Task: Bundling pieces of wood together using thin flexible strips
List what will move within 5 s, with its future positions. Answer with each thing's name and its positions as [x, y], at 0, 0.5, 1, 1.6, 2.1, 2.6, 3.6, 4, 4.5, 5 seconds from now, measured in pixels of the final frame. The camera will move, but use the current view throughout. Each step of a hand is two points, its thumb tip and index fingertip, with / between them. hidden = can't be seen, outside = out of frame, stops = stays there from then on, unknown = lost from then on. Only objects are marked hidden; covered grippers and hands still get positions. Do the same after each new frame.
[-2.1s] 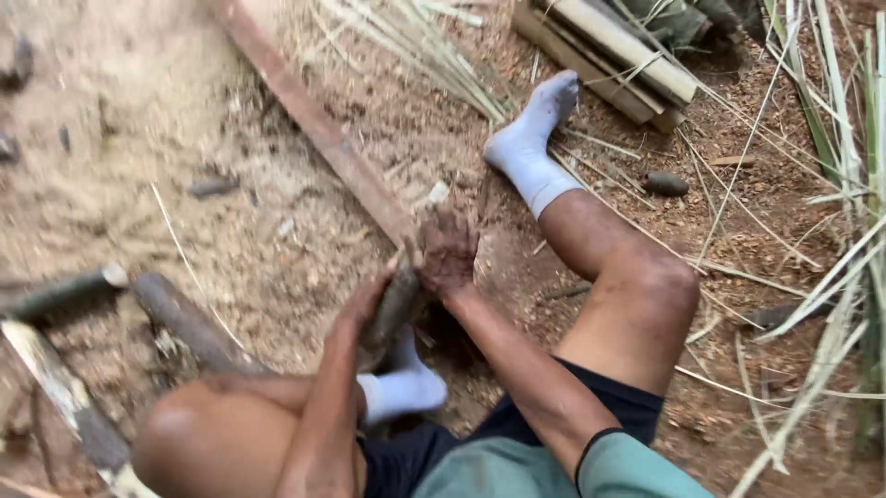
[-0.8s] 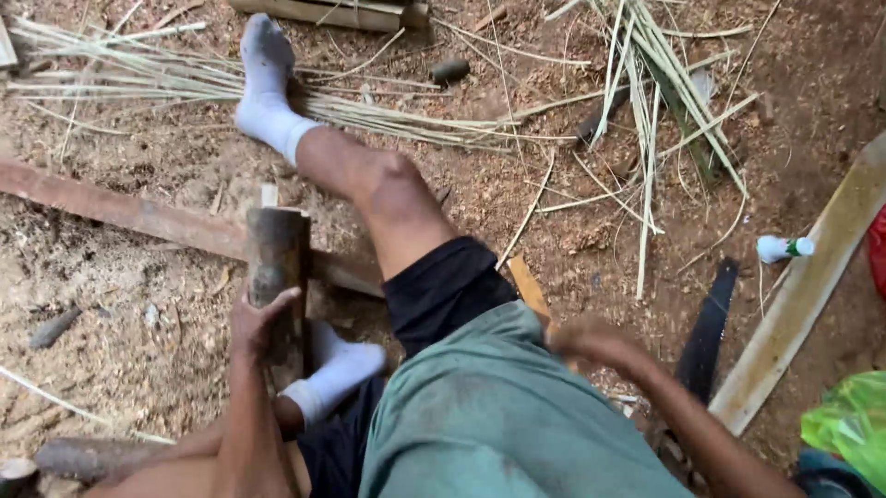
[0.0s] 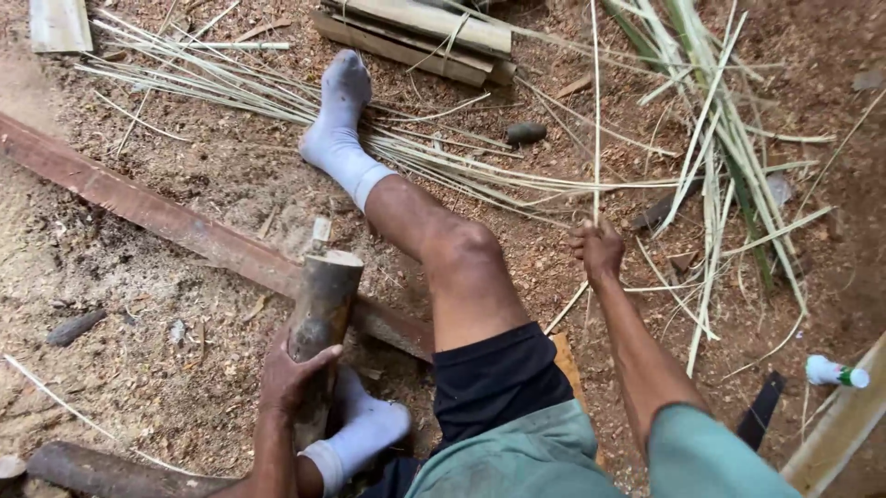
bundle of logs and split wood: [316, 339] [320, 332] [324, 335] [320, 344] [325, 355] [323, 348] [323, 337] stops
thin pale flexible strip: [597, 118] [785, 68] [703, 106] stops
left hand: [340, 357]/[305, 310] [346, 333]/[304, 302] [354, 336]/[306, 304] [363, 339]/[312, 303] [360, 342]/[315, 305] [355, 340]/[311, 304] [354, 335]/[307, 301] [356, 333]/[307, 298] [362, 335]/[312, 297] [298, 314]/[302, 299]
right hand: [588, 230]/[591, 212] [741, 173]/[737, 165] [511, 158]/[507, 154] [480, 162]/[484, 160] [532, 120]/[530, 116] [590, 175]/[598, 163] [585, 205]/[589, 198] [548, 193]/[550, 187] [540, 189]/[537, 181] [569, 169]/[573, 165]

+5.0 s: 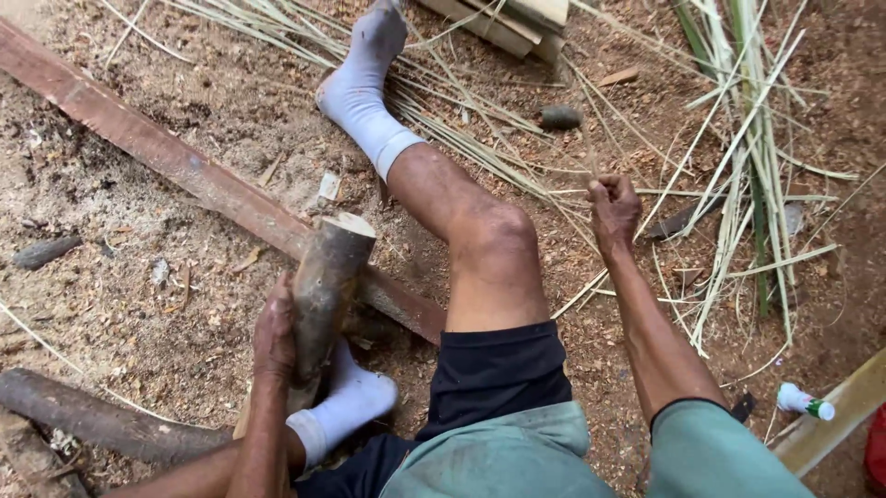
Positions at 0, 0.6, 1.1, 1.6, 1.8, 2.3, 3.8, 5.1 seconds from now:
bundle of logs and split wood: [316, 315] [312, 334] [314, 324] [316, 312] [330, 318] [312, 325] [295, 331] [285, 345]
thin pale flexible strip: [592, 187] [404, 242] [418, 283] [436, 302] [398, 303] [385, 329] [306, 343] [292, 329]
left hand: [287, 293]/[291, 274] [279, 275]/[302, 286] [285, 252]/[316, 265] [291, 261]/[310, 270] [298, 265]/[304, 264] [291, 268]/[288, 264] [341, 299]/[320, 277] [308, 315]/[311, 300]
right hand: [589, 185]/[594, 181] [406, 247]/[403, 242] [416, 278]/[410, 267] [406, 287]/[414, 278] [405, 294]/[412, 284] [402, 338]/[411, 341] [237, 401]/[234, 393] [321, 347]/[292, 308]

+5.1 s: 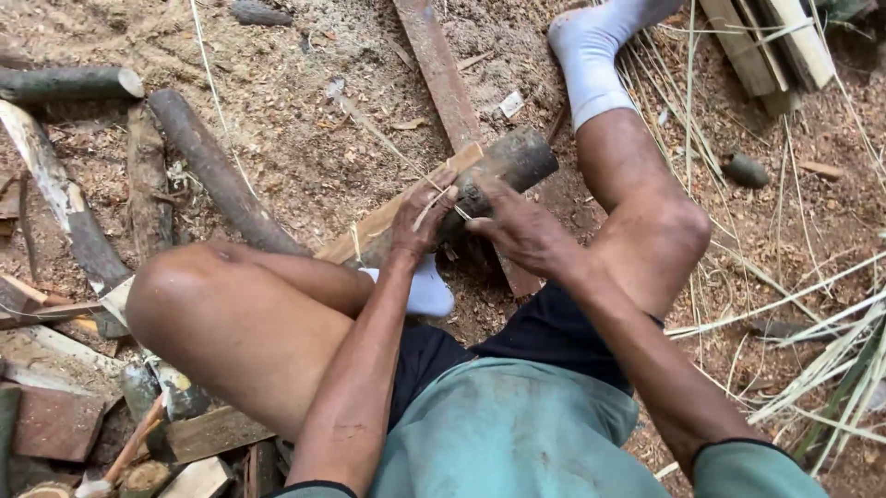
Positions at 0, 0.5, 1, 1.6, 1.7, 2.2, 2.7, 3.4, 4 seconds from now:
bundle of logs and split wood: [436, 205] [430, 210] [429, 208] [429, 205] [429, 205] [427, 187] [429, 190] [433, 201] [427, 207]
thin pale flexible strip: [443, 196] [431, 186] [445, 187] [451, 198] [447, 196] [443, 156] [434, 190] [447, 199] [459, 208]
left hand: [456, 194]/[456, 184] [447, 193]/[451, 181] [447, 164]/[450, 160] [441, 149]/[443, 157] [418, 118]/[427, 126] [407, 112]/[410, 139] [397, 124]/[397, 140] [412, 114]/[411, 126] [449, 207]/[443, 188]
right hand: [476, 226]/[470, 177] [486, 147]/[475, 173] [479, 167]/[481, 189] [437, 239]/[456, 254] [439, 236]/[455, 253] [458, 126]/[467, 153] [431, 193]/[439, 209] [436, 238]/[454, 259] [442, 251]/[461, 268]

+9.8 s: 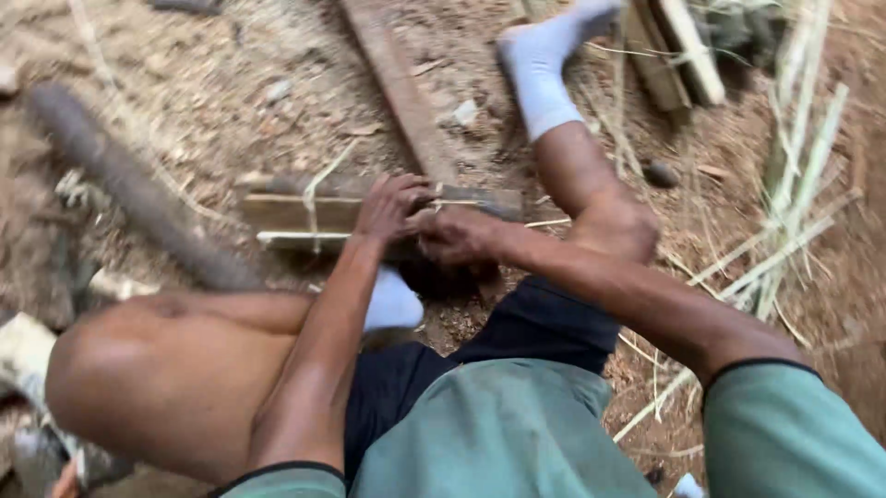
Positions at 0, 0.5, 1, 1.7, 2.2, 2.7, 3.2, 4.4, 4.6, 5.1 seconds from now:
bundle of logs and split wood: [377, 214] [368, 231] [364, 220] [361, 225] [355, 233] [362, 239] [372, 243] [380, 213] stops
thin pale flexible strip: [438, 202] [420, 212] [419, 213] [417, 211] [407, 230] [408, 226] [418, 235] [399, 191] stops
left hand: [432, 208]/[429, 193] [422, 219]/[418, 207] [424, 220]/[421, 200] [417, 221]/[406, 188] [410, 228]/[391, 167] [412, 218]/[388, 164] [410, 264]/[414, 203] [387, 187]/[388, 180] [391, 178]/[389, 170] [391, 170]/[386, 169]
right hand: [438, 259]/[434, 243] [442, 165]/[437, 161] [418, 273]/[429, 266] [455, 184]/[459, 185] [397, 239]/[401, 226] [415, 198]/[424, 186] [440, 276]/[441, 293] [450, 239]/[443, 241] [439, 189]/[440, 190] [418, 188]/[425, 181]

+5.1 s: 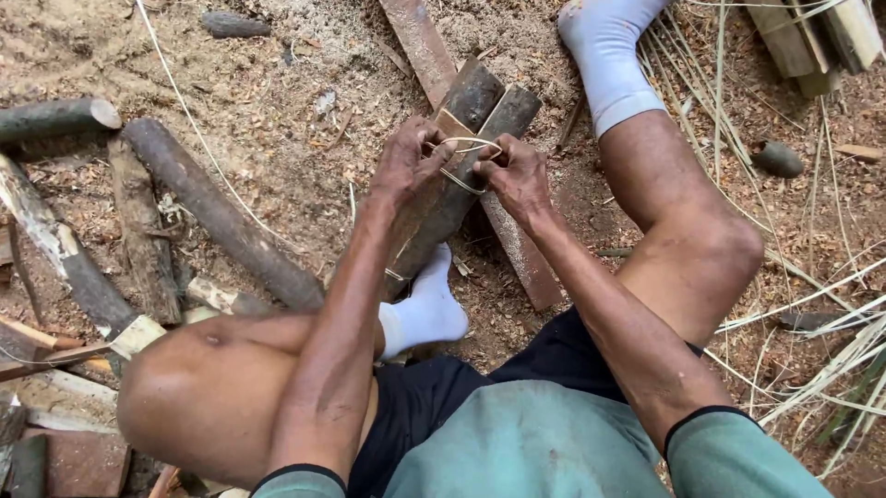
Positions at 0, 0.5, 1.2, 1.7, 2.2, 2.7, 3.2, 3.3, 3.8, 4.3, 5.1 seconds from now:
bundle of logs and split wood: [440, 187] [437, 189] [430, 193] [429, 187] [429, 187] [426, 180] [430, 182] [431, 186] [424, 184] [431, 203] [423, 206]
thin pale flexible strip: [457, 163] [454, 161] [445, 174] [450, 170] [446, 169] [438, 163] [436, 165] [442, 171] [441, 167] [453, 197] [450, 197]
left hand: [448, 144]/[443, 144] [444, 146]/[437, 145] [443, 137]/[428, 154] [445, 148]/[430, 150] [444, 137]/[424, 143] [437, 128]/[418, 139] [442, 132]/[418, 138] [443, 137]/[419, 142] [419, 140]/[428, 148] [444, 177]/[445, 163] [442, 180]/[438, 163]
right hand: [473, 164]/[481, 156] [496, 150]/[502, 145] [454, 172]/[456, 164] [463, 173]/[469, 165] [477, 150]/[475, 147] [447, 172]/[452, 164] [455, 176]/[454, 161] [461, 193]/[455, 175] [441, 221]/[438, 215] [473, 142]/[468, 150] [473, 151]/[471, 152]

